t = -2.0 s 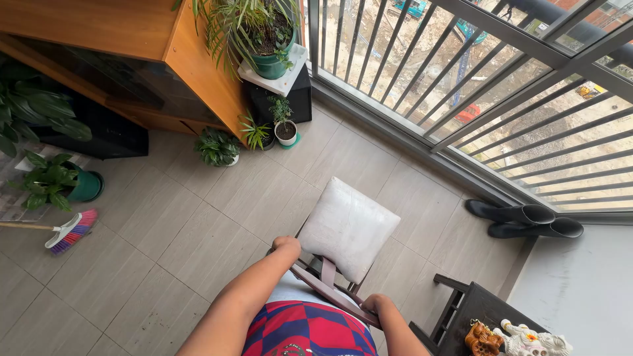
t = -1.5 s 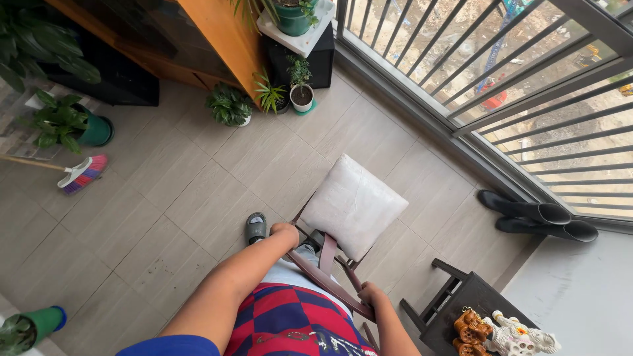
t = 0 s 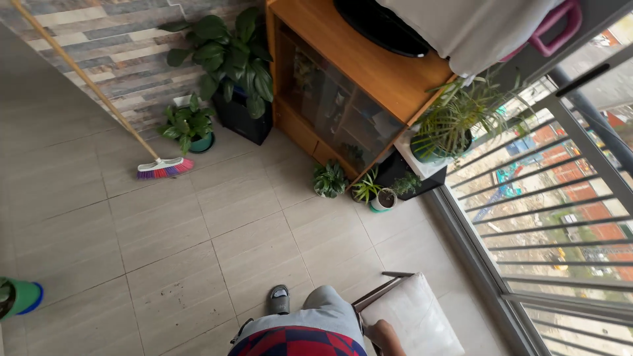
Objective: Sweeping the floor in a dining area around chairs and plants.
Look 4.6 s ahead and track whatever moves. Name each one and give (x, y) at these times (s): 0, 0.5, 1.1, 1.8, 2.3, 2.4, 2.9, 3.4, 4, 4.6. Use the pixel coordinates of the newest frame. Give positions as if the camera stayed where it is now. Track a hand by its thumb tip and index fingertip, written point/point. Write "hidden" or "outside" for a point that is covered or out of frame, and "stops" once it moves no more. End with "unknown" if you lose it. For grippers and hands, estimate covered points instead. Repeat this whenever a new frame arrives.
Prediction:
wooden-handled broom with pink and purple bristles: (94, 87) (94, 87) (94, 87) (94, 87) (84, 57) (90, 63) (14, 82) (54, 86) (165, 123) (206, 168)
right hand: (364, 331)/(376, 338) (342, 241)/(340, 245) (313, 173)/(315, 178) (206, 120)/(204, 121) (47, 10)/(52, 5) (30, 3)/(45, 6) outside outside (33, 26)/(36, 26) (117, 102)/(109, 110)

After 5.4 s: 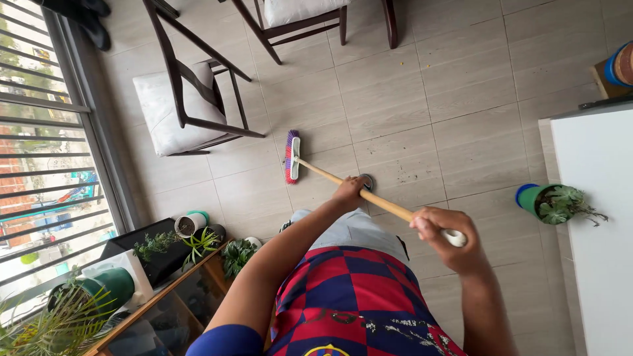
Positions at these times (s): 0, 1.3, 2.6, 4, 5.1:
wooden-handled broom with pink and purple bristles: (368, 196) (322, 144) (395, 142) (319, 99) (277, 94)
left hand: (362, 194)/(368, 186) (324, 149)/(333, 149) (388, 150)/(392, 152) (324, 108)/(325, 106) (292, 99)/(294, 101)
right hand: (417, 227)/(419, 236) (328, 146)/(315, 165) (429, 144)/(426, 156) (286, 70)/(299, 80) (167, 58)/(204, 83)

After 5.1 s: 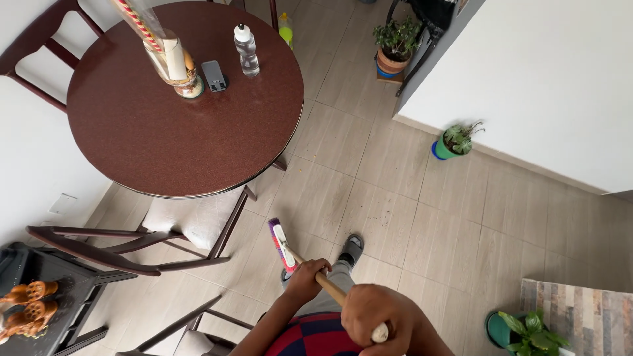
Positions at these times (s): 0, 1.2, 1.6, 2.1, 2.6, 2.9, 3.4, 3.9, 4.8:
wooden-handled broom with pink and purple bristles: (324, 282) (390, 221) (357, 233) (410, 187) (385, 218) (420, 201) (407, 180) (341, 183) (341, 172)
left hand: (325, 272)/(327, 271) (372, 236)/(375, 232) (340, 249)/(343, 245) (397, 203)/(399, 200) (370, 240)/(373, 236) (408, 220)/(407, 220) (399, 194)/(394, 197) (334, 200)/(336, 197) (333, 189)/(330, 183)
right hand: (353, 354)/(378, 337) (464, 233)/(483, 230) (411, 222)/(430, 214) (482, 193)/(491, 188) (467, 192)/(474, 196) (508, 192)/(512, 198) (498, 177)/(516, 187) (395, 173)/(403, 183) (447, 177)/(431, 203)

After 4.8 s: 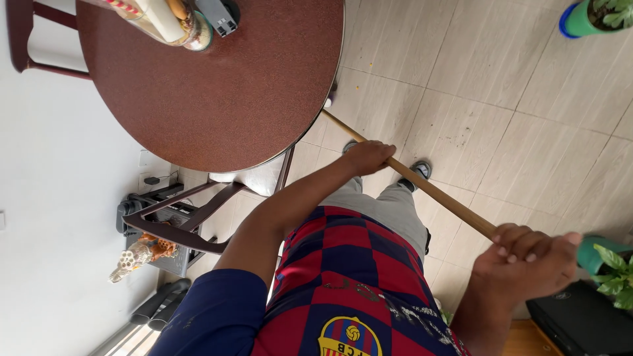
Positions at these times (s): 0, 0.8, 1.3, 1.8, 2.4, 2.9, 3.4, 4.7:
wooden-handled broom with pink and purple bristles: (398, 166) (364, 159) (403, 173) (362, 163) (381, 179) (409, 185) (450, 184) (368, 169)
left hand: (389, 164)/(386, 157) (342, 155)/(345, 148) (384, 169)/(394, 160) (346, 159)/(351, 150) (377, 176)/(383, 170) (402, 180)/(412, 174) (438, 172)/(436, 172) (367, 160)/(366, 156)
right hand: (570, 239)/(529, 268) (416, 193)/(422, 207) (502, 219)/(490, 241) (427, 210)/(441, 223) (437, 232)/(441, 248) (483, 244)/(493, 266) (591, 273)/(615, 286) (445, 274)/(479, 272)

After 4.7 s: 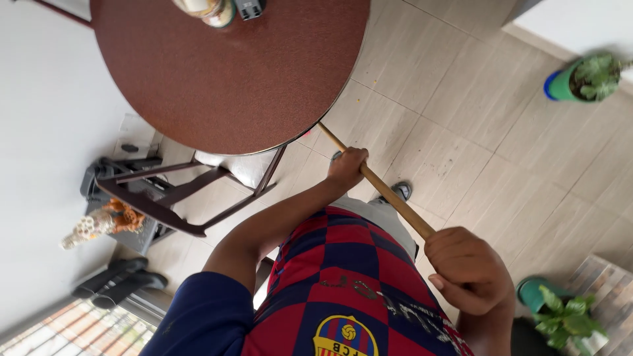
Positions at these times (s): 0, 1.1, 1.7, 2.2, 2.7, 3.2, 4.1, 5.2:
wooden-handled broom with pink and purple bristles: (369, 174) (350, 172) (339, 173) (353, 178) (363, 173) (426, 199) (444, 194) (476, 207)
left hand: (363, 167)/(364, 163) (348, 163)/(345, 162) (343, 166)/(339, 165) (358, 164)/(354, 166) (355, 167)/(359, 164) (405, 190)/(409, 187) (414, 183)/(416, 182) (450, 199)/(448, 196)
right hand: (433, 278)/(463, 280) (404, 256)/(429, 258) (398, 253)/(413, 261) (401, 289)/(427, 287) (412, 227)/(427, 247) (518, 276)/(527, 299) (530, 247)/(544, 264) (577, 293)/(620, 293)

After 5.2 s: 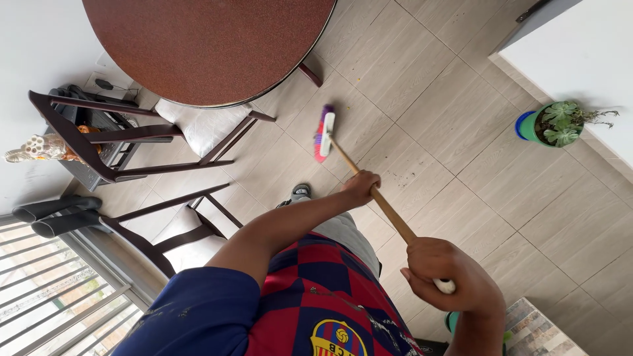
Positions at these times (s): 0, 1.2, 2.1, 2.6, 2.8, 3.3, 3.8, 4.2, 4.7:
wooden-handled broom with pink and purple bristles: (377, 196) (316, 151) (290, 153) (282, 143) (276, 145) (300, 145) (289, 138) (287, 142) (369, 124)
left hand: (375, 195)/(374, 191) (327, 155)/(329, 153) (304, 160)/(307, 159) (313, 151)/(314, 151) (301, 158)/(303, 156) (323, 158)/(324, 154) (320, 152)/(319, 149) (299, 158)/(301, 155) (366, 146)/(366, 144)
right hand: (405, 274)/(436, 278) (299, 181)/(317, 200) (267, 165)/(285, 193) (194, 190)/(228, 210) (241, 183)/(269, 209) (255, 169)/(264, 189) (207, 189)/(236, 201) (287, 144)/(297, 170) (380, 135)/(399, 154)

